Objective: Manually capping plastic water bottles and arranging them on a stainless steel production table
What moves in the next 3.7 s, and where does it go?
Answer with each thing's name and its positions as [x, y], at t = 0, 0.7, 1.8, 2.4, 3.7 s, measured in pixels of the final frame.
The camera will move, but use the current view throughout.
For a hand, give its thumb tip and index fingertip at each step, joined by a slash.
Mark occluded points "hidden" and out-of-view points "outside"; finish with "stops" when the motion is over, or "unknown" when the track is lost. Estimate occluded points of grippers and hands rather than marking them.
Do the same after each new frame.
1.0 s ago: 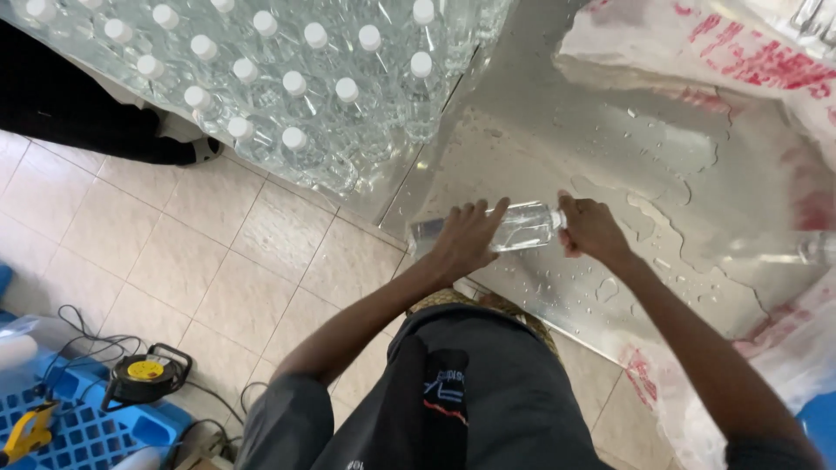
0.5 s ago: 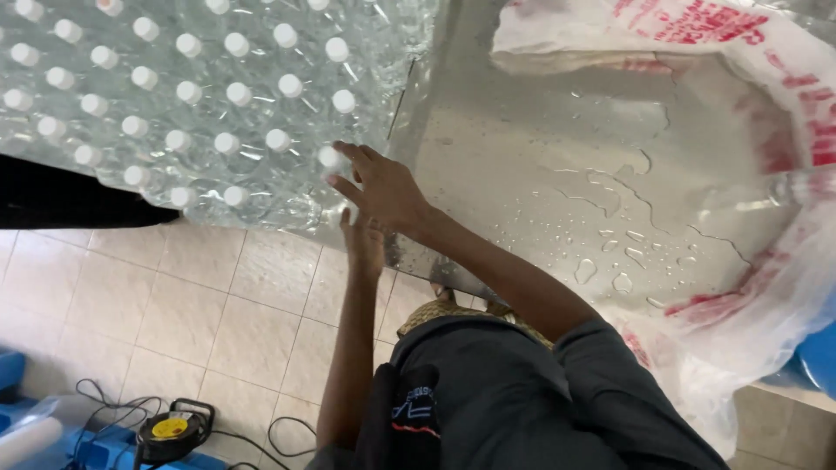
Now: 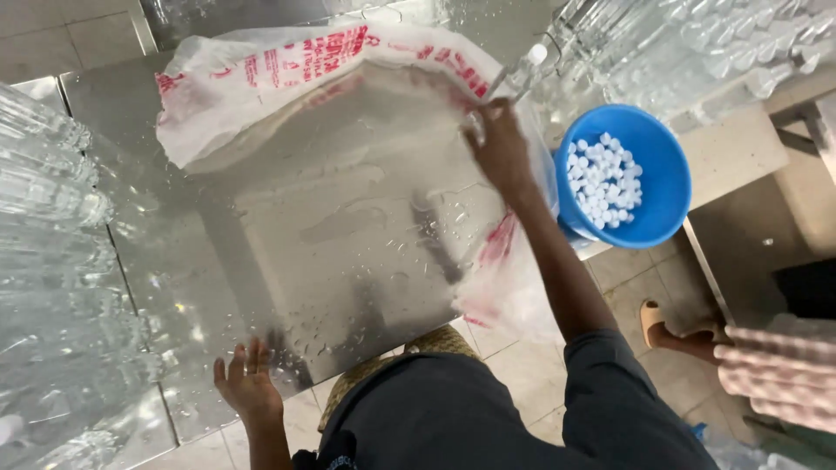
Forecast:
clear water bottle with white cap: [507, 89] [475, 168] [432, 250] [359, 321] [183, 447]
left hand: [242, 354]/[217, 361] [475, 220]/[440, 163] [443, 262]/[428, 231] [358, 350]/[384, 308] [218, 410]/[157, 454]
right hand: [460, 128]/[469, 108] [487, 136]/[492, 128] [449, 178]/[428, 168] [420, 236]/[391, 222] [310, 265]/[334, 301]

